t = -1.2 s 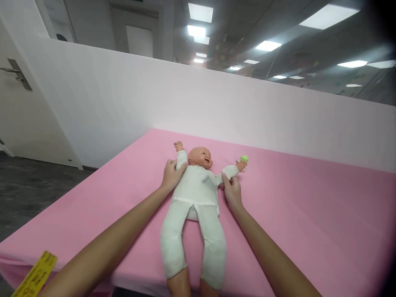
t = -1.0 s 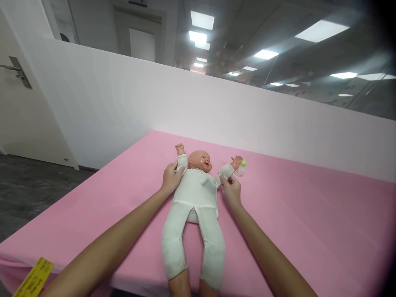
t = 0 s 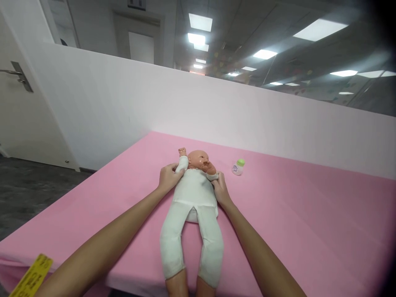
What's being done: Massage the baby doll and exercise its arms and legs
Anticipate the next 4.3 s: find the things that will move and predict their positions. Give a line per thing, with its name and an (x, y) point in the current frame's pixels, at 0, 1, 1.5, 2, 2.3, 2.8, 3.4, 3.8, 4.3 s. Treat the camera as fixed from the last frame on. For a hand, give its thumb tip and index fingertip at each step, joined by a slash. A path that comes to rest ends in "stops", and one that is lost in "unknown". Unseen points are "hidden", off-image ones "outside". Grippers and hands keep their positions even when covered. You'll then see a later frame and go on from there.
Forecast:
right hand: (213, 179)/(212, 177) (220, 173)/(218, 179) (218, 175)/(219, 178) (220, 174)/(220, 176) (219, 174)/(221, 179) (218, 176)/(218, 174) (219, 174)/(222, 182) (218, 177)/(218, 175) (220, 173)/(220, 177)

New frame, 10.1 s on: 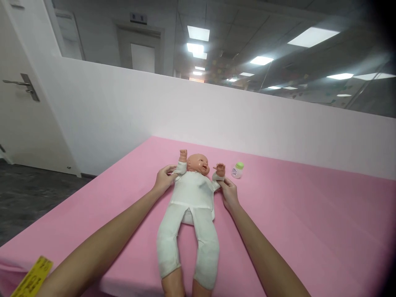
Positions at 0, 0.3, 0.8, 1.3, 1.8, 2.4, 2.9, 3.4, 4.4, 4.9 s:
baby doll in white outfit: (191, 202) (191, 202) (191, 201) (191, 202) (191, 202) (191, 202) (191, 204) (191, 206) (199, 207) (191, 205)

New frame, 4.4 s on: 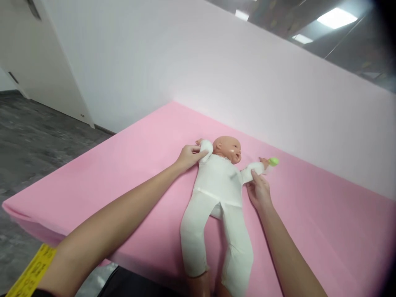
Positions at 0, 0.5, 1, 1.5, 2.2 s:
baby doll in white outfit: (218, 195) (223, 198) (221, 198) (218, 195) (223, 203)
left hand: (209, 153)/(208, 155) (207, 152)/(207, 154) (201, 149)/(189, 158) (196, 150)/(189, 154) (183, 158)/(172, 147)
right hand: (251, 172)/(249, 170) (245, 170)/(241, 168) unknown

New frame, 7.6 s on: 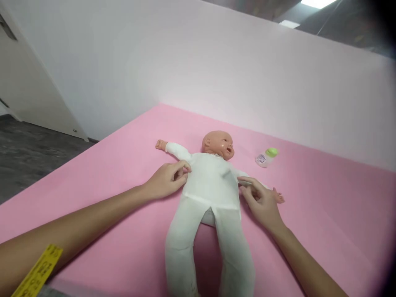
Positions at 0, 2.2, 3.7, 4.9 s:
baby doll in white outfit: (211, 200) (225, 188) (226, 182) (225, 191)
left hand: (186, 176)/(189, 175) (196, 218)/(203, 219) (199, 189)/(222, 179) (192, 206)/(215, 207)
right hand: (243, 187)/(238, 180) (265, 162)/(281, 158) (242, 179)/(237, 166) (266, 164)/(275, 157)

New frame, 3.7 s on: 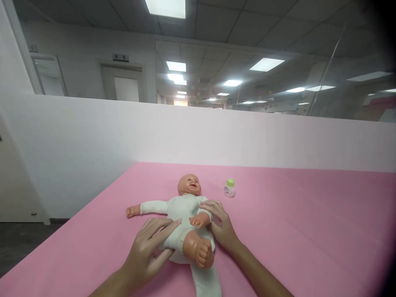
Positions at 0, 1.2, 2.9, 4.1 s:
left hand: (167, 241)/(180, 224) (162, 261)/(176, 253) unknown
right hand: (209, 219)/(200, 208) (223, 199)/(232, 190) unknown

